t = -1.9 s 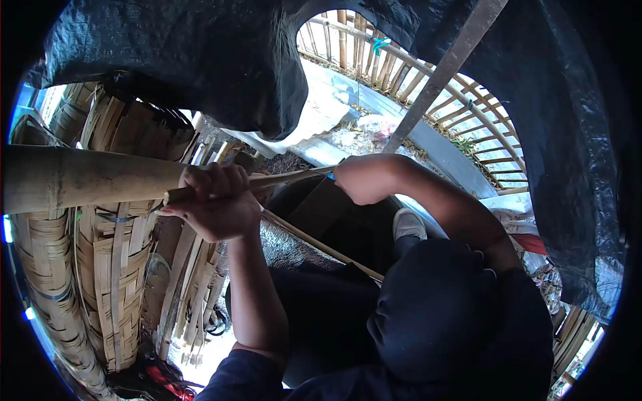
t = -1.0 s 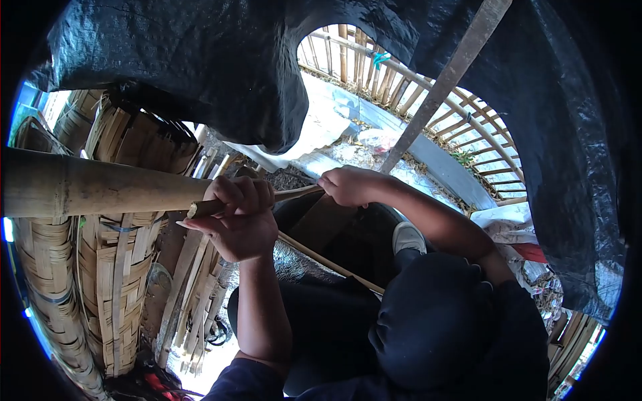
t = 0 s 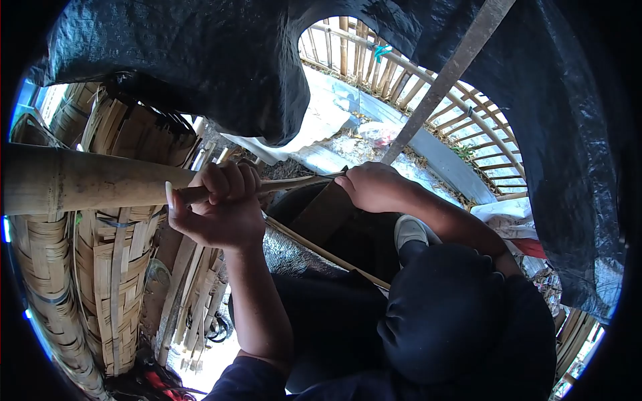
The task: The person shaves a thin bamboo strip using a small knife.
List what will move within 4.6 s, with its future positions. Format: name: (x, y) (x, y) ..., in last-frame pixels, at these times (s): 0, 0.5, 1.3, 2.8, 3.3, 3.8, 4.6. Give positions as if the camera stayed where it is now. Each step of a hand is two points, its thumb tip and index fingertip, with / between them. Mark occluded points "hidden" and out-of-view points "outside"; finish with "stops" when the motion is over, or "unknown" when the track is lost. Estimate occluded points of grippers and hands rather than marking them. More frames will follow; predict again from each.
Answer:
small blue-handled knife: (341, 173) (335, 174) hidden (340, 171) (335, 182) (329, 178) (337, 173)
left hand: (166, 192)/(214, 201) (169, 198)/(228, 207) (158, 201)/(217, 198) (150, 205)/(200, 203) (176, 207)/(212, 209) (246, 162)/(230, 206) (222, 159)/(213, 193)
right hand: (340, 180)/(362, 192) (338, 179)/(360, 189) (316, 171)/(332, 184) (351, 187)/(342, 178) (349, 191)/(351, 189) (347, 192)/(341, 182) (343, 180)/(352, 180)

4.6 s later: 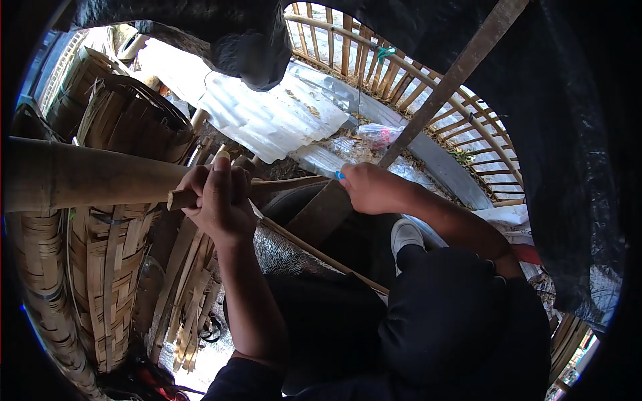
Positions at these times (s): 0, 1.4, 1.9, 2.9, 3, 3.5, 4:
thin bamboo strip: (267, 186) (278, 192) (274, 189) (270, 186) (274, 189) stops
small blue-handled knife: (338, 175) (329, 176) (325, 176) (317, 175) (339, 175) (335, 174) (341, 173)
left hand: (222, 160)/(211, 195) (245, 163)/(225, 208) (220, 161)/(214, 194) (218, 151)/(214, 188) (224, 155)/(217, 193) (237, 157)/(221, 202) (227, 152)/(215, 197)
right hand: (343, 183)/(353, 184) (342, 189)/(337, 184) (340, 188)/(334, 178) (326, 184)/(335, 184) (340, 183)/(348, 184) (335, 177)/(345, 181) (347, 180)/(355, 184)

